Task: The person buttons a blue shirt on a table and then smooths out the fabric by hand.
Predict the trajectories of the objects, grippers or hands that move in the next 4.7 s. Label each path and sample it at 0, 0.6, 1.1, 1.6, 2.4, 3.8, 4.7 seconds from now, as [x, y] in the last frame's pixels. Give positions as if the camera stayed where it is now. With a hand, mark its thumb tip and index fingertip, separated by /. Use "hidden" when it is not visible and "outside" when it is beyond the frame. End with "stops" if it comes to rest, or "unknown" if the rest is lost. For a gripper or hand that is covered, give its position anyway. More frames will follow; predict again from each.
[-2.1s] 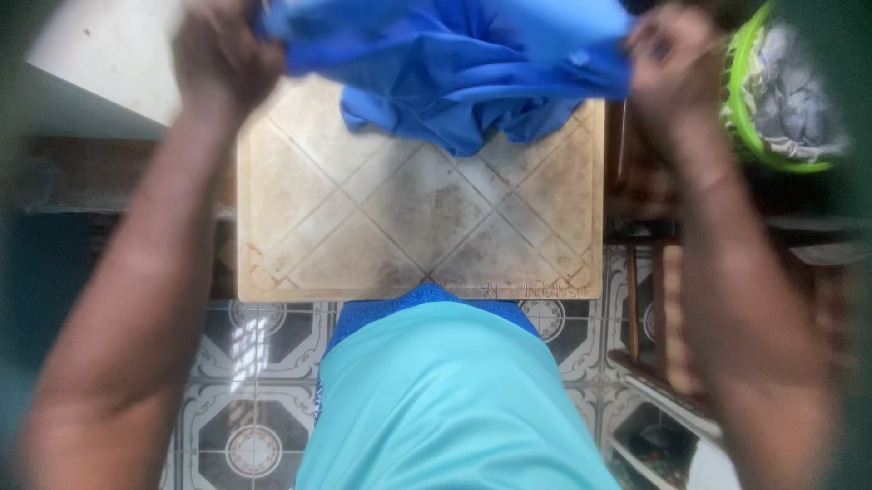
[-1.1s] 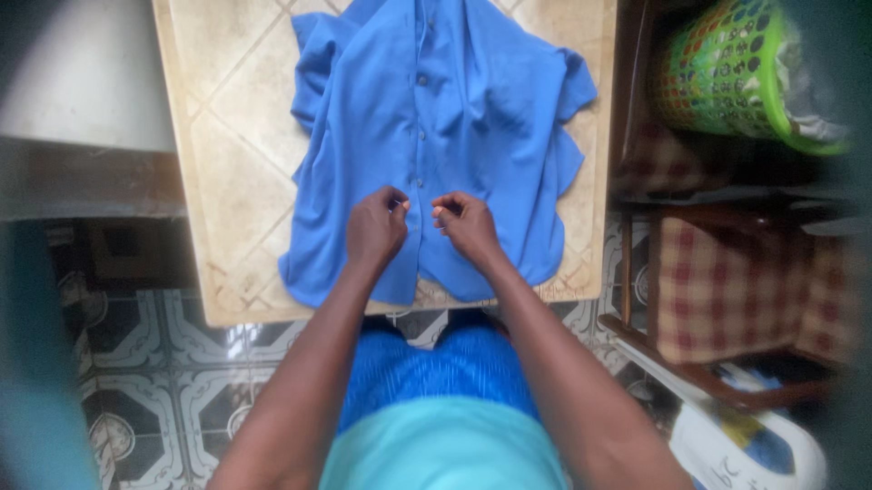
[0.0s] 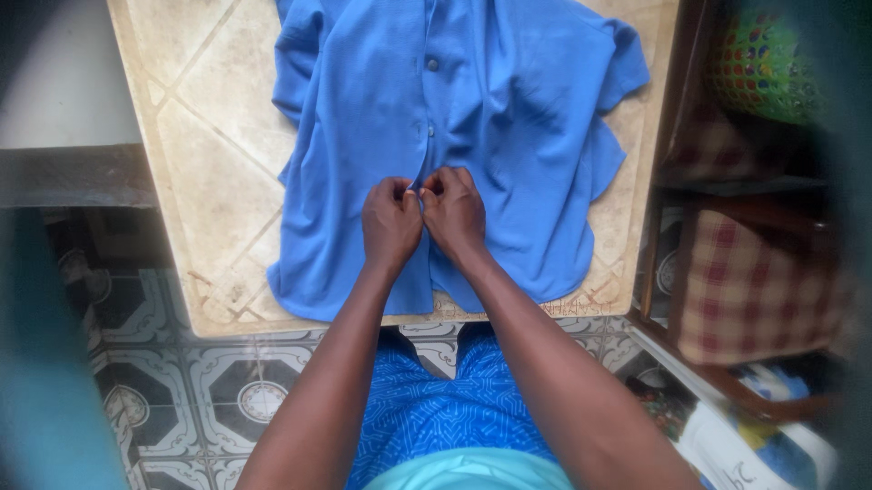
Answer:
blue button-up shirt: [443, 136] [455, 217] [461, 228] [462, 233] [456, 234] [450, 242] [449, 251]
left hand: [411, 189]/[407, 185] [440, 316]/[438, 302] [451, 326]/[447, 306] [448, 326]/[451, 314] [446, 327]/[441, 318] [438, 320]/[434, 307] [436, 324]/[427, 322]
right hand: [424, 191]/[430, 185] [460, 310]/[462, 303] [464, 303]/[465, 295] [463, 298]/[462, 292] [451, 297]/[452, 290] [454, 302]/[462, 278] [447, 321]/[457, 316]

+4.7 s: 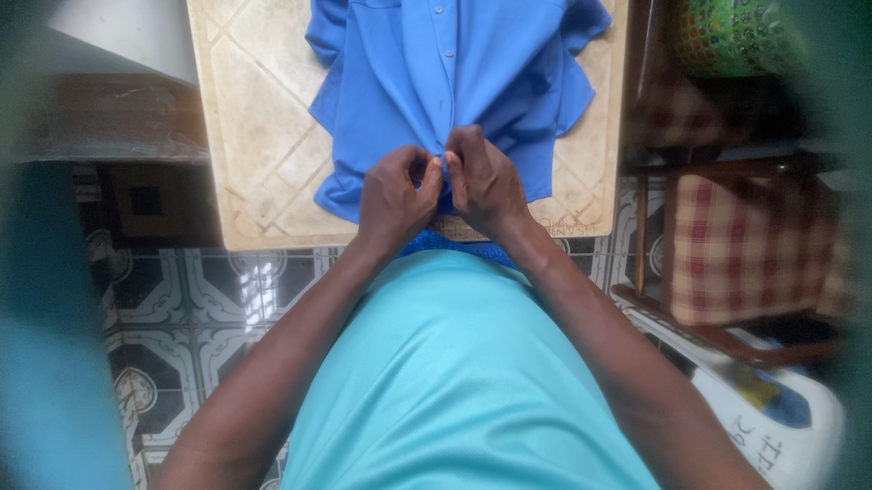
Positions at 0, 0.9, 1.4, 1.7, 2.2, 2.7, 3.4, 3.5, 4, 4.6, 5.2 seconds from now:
left hand: [439, 158]/[431, 163] [440, 197]/[435, 198] [428, 180]/[424, 175] [441, 148]/[433, 145] [430, 158]/[430, 155] [432, 158]/[436, 159] [392, 137]/[402, 139] [392, 139]/[398, 134] [393, 135]/[401, 136] [424, 144]/[427, 149] [423, 142]/[424, 144]
right hand: [448, 151]/[457, 139] [445, 164]/[457, 157] [455, 158]/[471, 151] [443, 164]/[442, 156] [436, 164]/[443, 162] [447, 160]/[455, 158] [494, 135]/[504, 136] [495, 137]/[503, 136] [482, 145]/[491, 142] [443, 152]/[443, 145] [444, 150]/[449, 129]

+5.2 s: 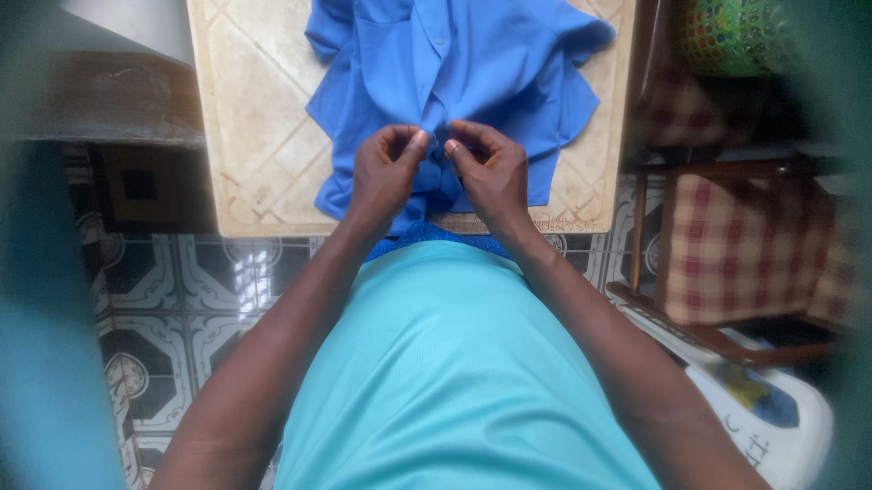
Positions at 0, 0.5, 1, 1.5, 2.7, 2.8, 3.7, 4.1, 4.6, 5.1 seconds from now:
blue button-up shirt: [450, 82] [446, 83] [443, 81] [445, 81] [447, 81] [443, 83] [440, 87] [438, 95] stops
left hand: [425, 135]/[426, 137] [430, 136]/[429, 135] [431, 138]/[431, 140] [431, 140]/[430, 142] [446, 160]/[437, 142] [442, 160]/[437, 142] [446, 170]/[439, 169] [430, 121]/[428, 125] [401, 137]/[403, 132] [404, 142]/[405, 134]
right hand: [447, 143]/[452, 121] [448, 143]/[449, 136] [445, 140]/[446, 137] [440, 144]/[441, 141] [445, 148]/[457, 133] [447, 148]/[458, 132] [450, 138]/[457, 127] [443, 165]/[454, 141] [437, 178]/[441, 154] [429, 154]/[431, 140]

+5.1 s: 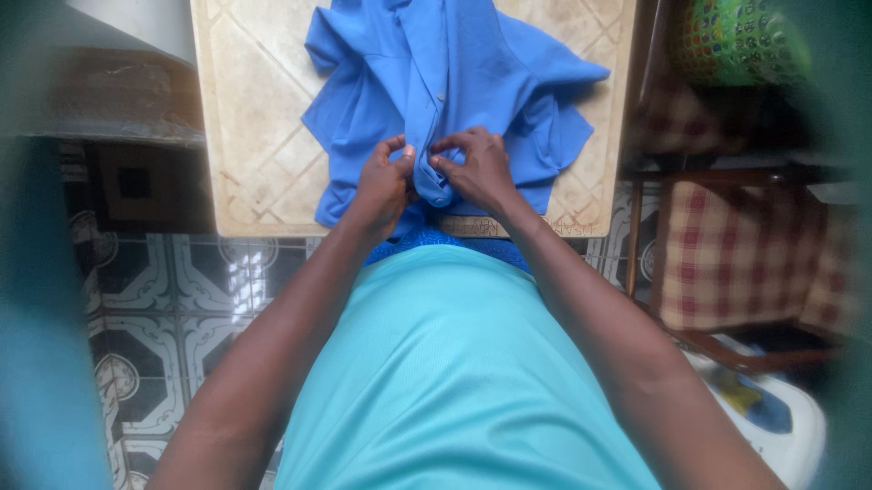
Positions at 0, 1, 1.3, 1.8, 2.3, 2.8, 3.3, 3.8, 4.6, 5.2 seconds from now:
left hand: [413, 147]/[413, 140] [423, 160]/[422, 159] [413, 143]/[406, 137] [433, 150]/[430, 145] [436, 151]/[434, 144] [440, 148]/[441, 139] [437, 154]/[441, 132] [437, 146]/[432, 146] [437, 149]/[416, 145] [427, 142]/[420, 135]
right hand: [437, 159]/[439, 146] [447, 147]/[452, 149] [458, 141]/[465, 146] [458, 138]/[468, 143] [447, 147]/[449, 149] [447, 148]/[443, 148] [450, 143]/[444, 147] [454, 143]/[447, 144] [428, 190]/[432, 190] [449, 171]/[452, 159]

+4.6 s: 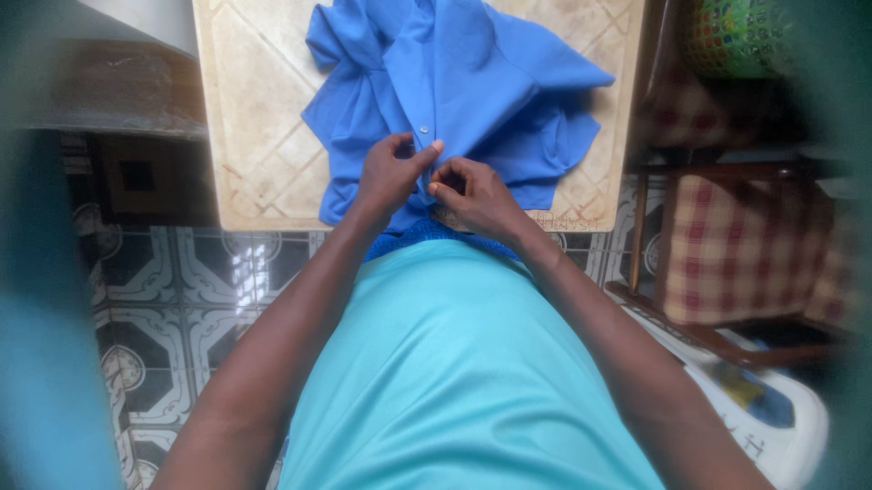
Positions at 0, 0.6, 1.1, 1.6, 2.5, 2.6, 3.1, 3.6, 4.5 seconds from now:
left hand: [438, 146]/[417, 141] [429, 138]/[421, 132] [443, 166]/[421, 141] [404, 136]/[390, 132] [425, 130]/[419, 124] [433, 133]/[427, 126] [439, 132]/[432, 127] [443, 138]/[446, 132] [448, 146]/[450, 128]
right hand: [429, 187]/[433, 187] [450, 168]/[453, 156] [435, 143]/[441, 147] [475, 127]/[476, 132] [469, 123]/[471, 127] [458, 127]/[462, 131] [451, 133]/[454, 136] [453, 137]/[449, 136] [464, 134]/[454, 140]

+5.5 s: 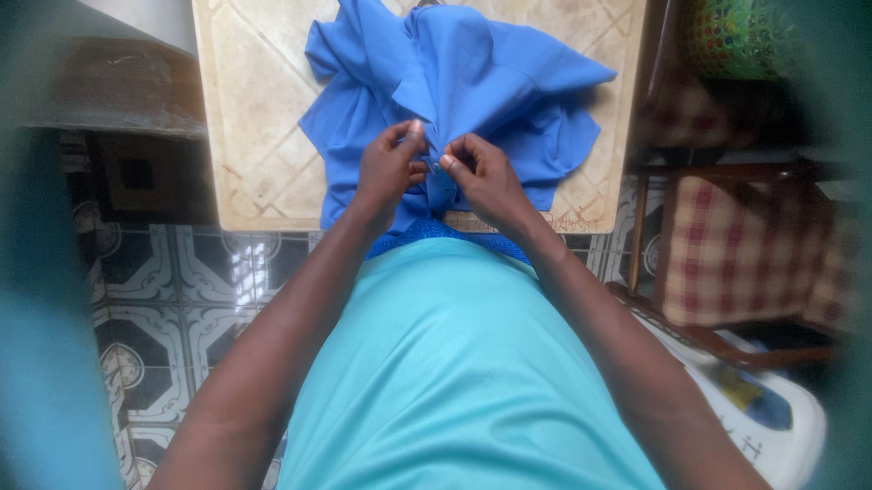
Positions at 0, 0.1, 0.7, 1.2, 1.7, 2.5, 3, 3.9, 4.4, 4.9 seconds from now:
blue button-up shirt: [447, 109] [447, 109] [444, 116] [446, 113] [445, 121] [446, 122] [437, 118] [448, 143] [438, 136] [441, 132]
left hand: [420, 125]/[422, 126] [407, 117]/[414, 120] [408, 109]/[410, 104] [434, 124]/[423, 124] [404, 134]/[409, 111] [396, 147]/[401, 121] [425, 171]/[428, 158] [402, 174]/[379, 160] [387, 192]/[388, 175] [411, 202]/[412, 196]
right hand: [442, 158]/[444, 159] [439, 167]/[443, 166] [433, 198]/[435, 187] [428, 155]/[449, 138] [485, 125]/[478, 126] [490, 128]/[482, 128] [453, 151]/[429, 120] [490, 184]/[485, 173] [491, 148]/[475, 131] [497, 138]/[483, 129]

